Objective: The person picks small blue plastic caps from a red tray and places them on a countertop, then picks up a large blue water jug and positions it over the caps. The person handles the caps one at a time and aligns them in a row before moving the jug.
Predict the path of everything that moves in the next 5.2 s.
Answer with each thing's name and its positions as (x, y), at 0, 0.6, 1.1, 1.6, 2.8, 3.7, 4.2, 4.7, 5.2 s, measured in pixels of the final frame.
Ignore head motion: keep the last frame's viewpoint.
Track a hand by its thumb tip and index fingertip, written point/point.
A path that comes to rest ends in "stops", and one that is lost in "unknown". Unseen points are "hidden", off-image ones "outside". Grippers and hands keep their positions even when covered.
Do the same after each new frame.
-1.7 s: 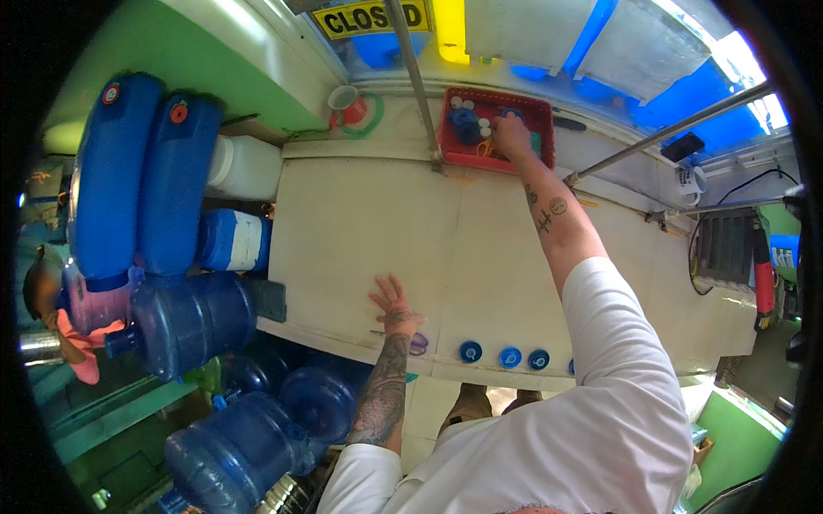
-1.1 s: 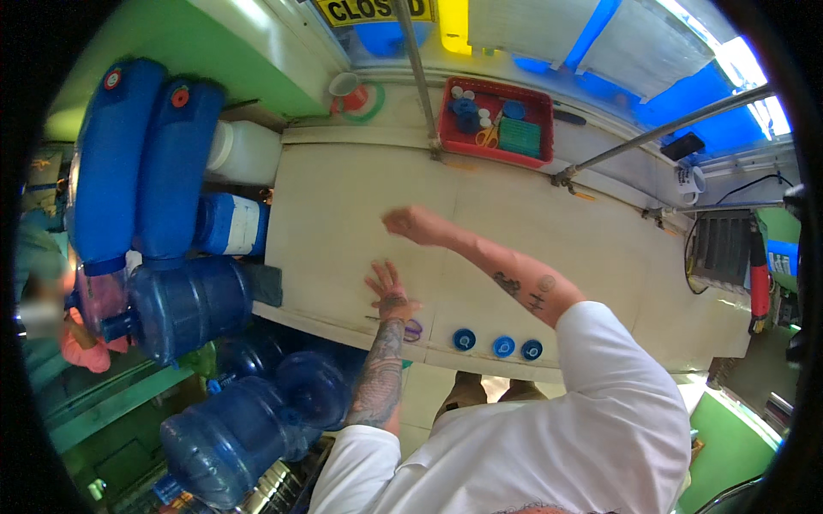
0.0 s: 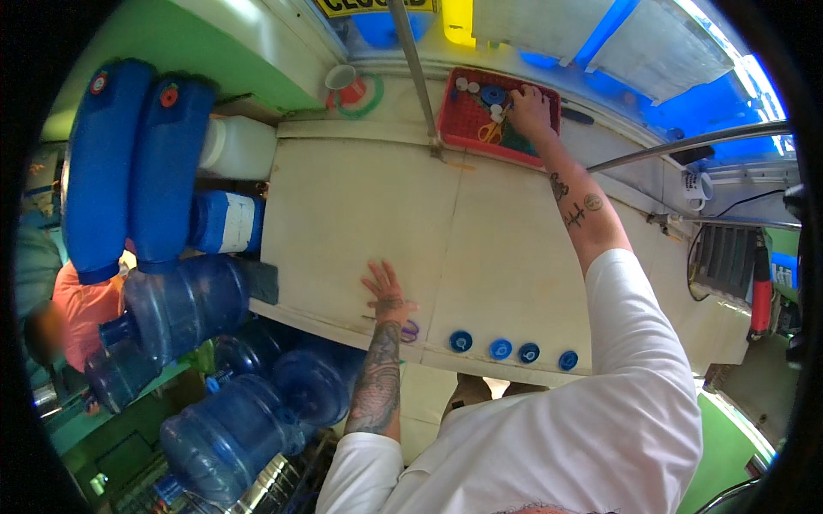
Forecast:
right hand: (509, 107)/(511, 96) (476, 96)/(477, 89) (460, 85)/(459, 80) (498, 108)/(506, 92) (509, 78)/(510, 73) (575, 187)/(576, 182) (634, 179)/(639, 178) (542, 202)/(547, 189) (519, 120)/(518, 102)

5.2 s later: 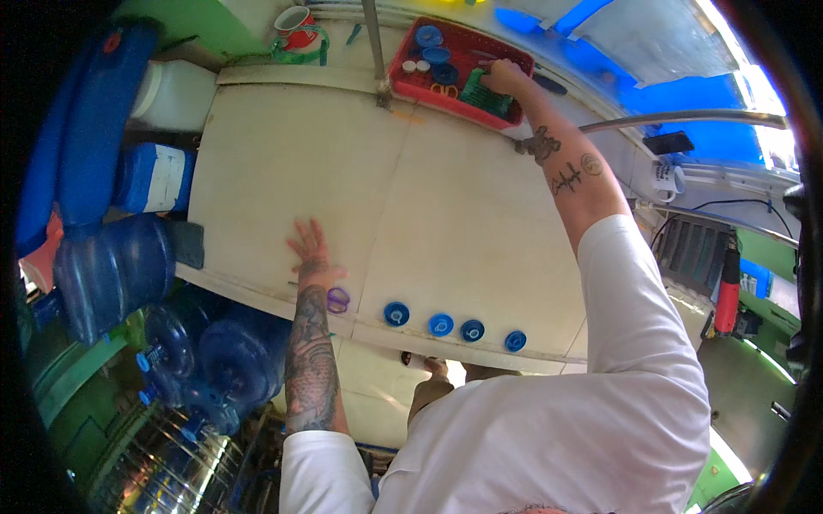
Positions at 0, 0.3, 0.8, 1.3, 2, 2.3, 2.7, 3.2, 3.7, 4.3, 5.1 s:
small green basket: (486, 91) (484, 99) (489, 97) (492, 58) (513, 51) (513, 51) (513, 51) (513, 51) (513, 51) (503, 57) (509, 64)
yellow-handled scissors: (444, 89) (444, 89) (444, 89) (444, 89) (440, 81) (442, 74) (453, 79) (459, 85) (465, 92) (454, 98) (454, 98)
right hand: (483, 81)/(485, 63) (471, 80)/(456, 65) (489, 99)/(464, 92) (501, 47)/(505, 31) (442, 78)/(455, 64) (429, 84)/(453, 81) (443, 79)/(452, 85) (497, 93)/(501, 92) (467, 90)/(469, 85) (507, 42)/(514, 32) (428, 81)/(429, 73)

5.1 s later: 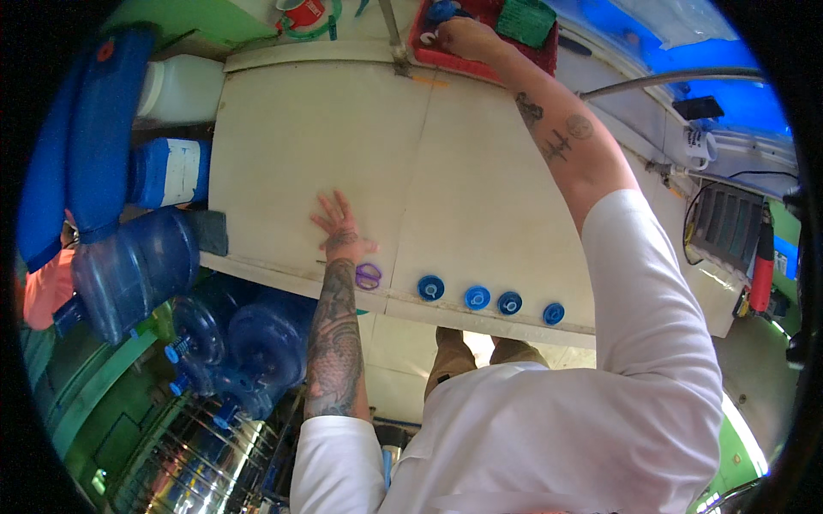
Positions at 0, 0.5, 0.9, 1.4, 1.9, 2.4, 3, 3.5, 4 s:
small thin dark scrap: hidden (513, 69) (652, 285) (600, 320) (614, 350) (609, 335) (584, 350) (588, 405) (594, 424)
left hand: (378, 249)/(335, 190) (377, 245)/(336, 190) (369, 224)/(335, 181) (422, 276)/(405, 249) (529, 322)/(535, 299) (467, 350)/(460, 327) (457, 286)/(450, 266) (590, 326)/(592, 307) (623, 328)/(619, 311)
right hand: (445, 42)/(446, 35) (525, 77)/(507, 65) (654, 304)/(646, 277) (598, 329)/(591, 318) (611, 355)/(608, 349) (605, 339)/(604, 343) (578, 357)/(580, 350) (586, 407)/(583, 404) (593, 425)/(590, 424)

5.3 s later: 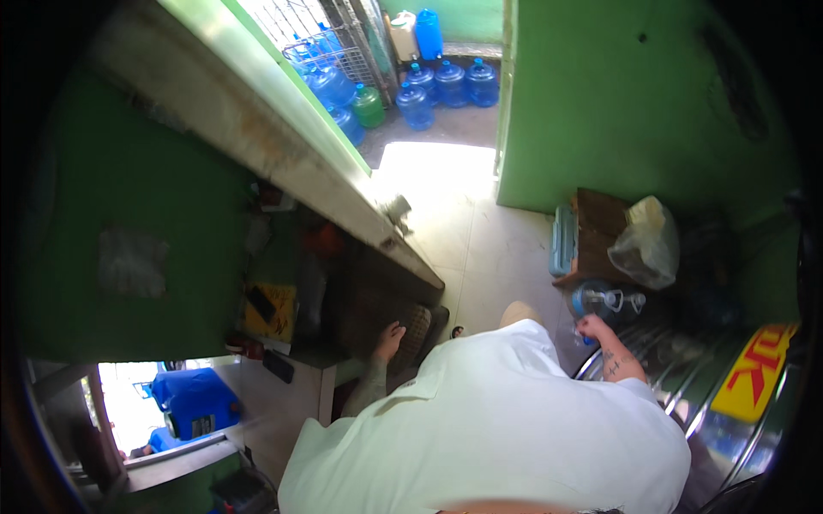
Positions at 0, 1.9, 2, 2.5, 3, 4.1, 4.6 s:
left hand: (402, 328)/(398, 323) (474, 421)/(472, 422) (462, 433)/(461, 434) (508, 492)/(513, 490) (503, 498)/(504, 497) outside outside
right hand: (577, 331)/(579, 330) (468, 297)/(468, 296) (444, 317)/(442, 317) (335, 382)/(327, 366) (325, 458)/(308, 445) outside (317, 508)/(310, 498)

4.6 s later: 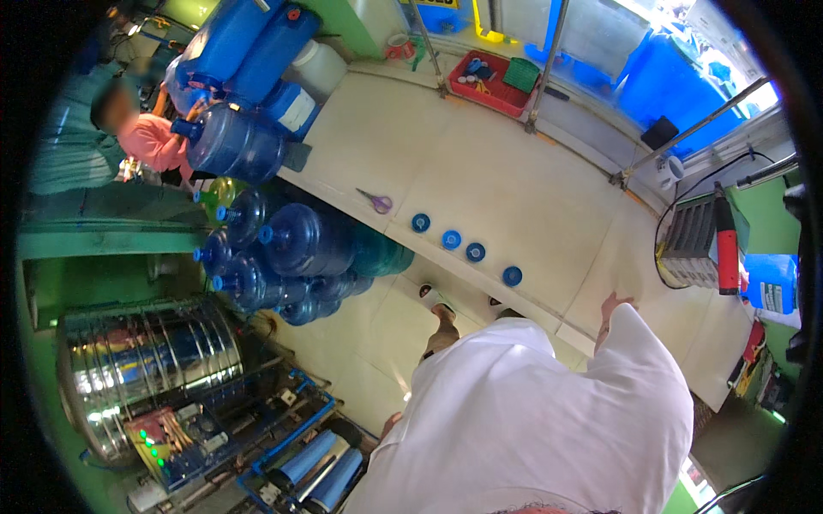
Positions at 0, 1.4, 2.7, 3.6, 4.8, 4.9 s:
left hand: (408, 408)/(405, 404) (400, 213)/(374, 175) (398, 215)/(373, 177) (399, 212)/(374, 175) (437, 235)/(443, 229) (439, 225)/(445, 223)
right hand: (609, 290)/(629, 295) (492, 97)/(501, 94) (488, 82)/(492, 79) (464, 214)/(461, 188) (494, 371)/(504, 376) (494, 366)/(512, 372)

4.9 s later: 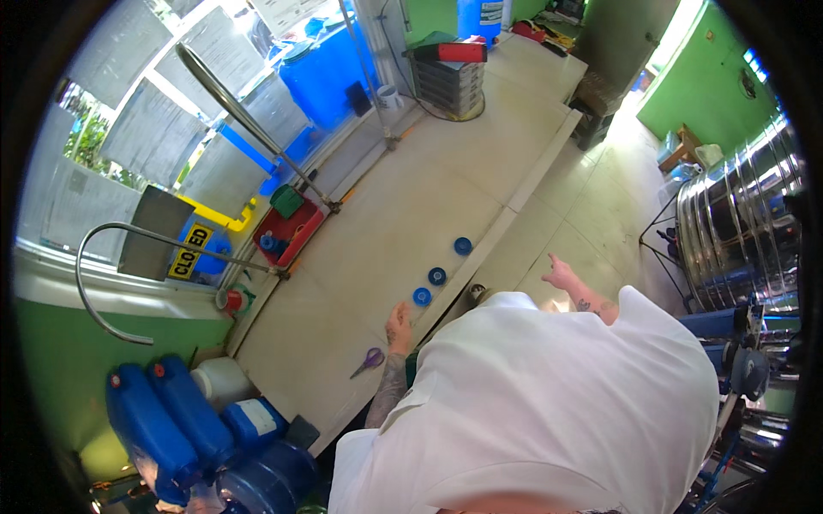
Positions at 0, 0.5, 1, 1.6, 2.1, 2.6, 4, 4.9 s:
large blue rectangular water jug: (148, 430) (148, 430) (148, 430) (148, 430) (148, 430) (148, 430) (154, 436) (284, 313)
left hand: (405, 308)/(403, 305) (417, 321)/(429, 334) (474, 322)/(463, 321) (470, 323)/(464, 326) (470, 339)/(465, 342) (473, 317)/(466, 320) (183, 482)/(184, 480) (273, 323)/(244, 316)
right hand: (543, 276)/(549, 259) (546, 269)/(549, 255) (578, 261)/(581, 260) (535, 241)/(535, 239) (532, 234)/(532, 240) (509, 141)/(496, 133) (489, 237)/(494, 241) (353, 261)/(326, 253)

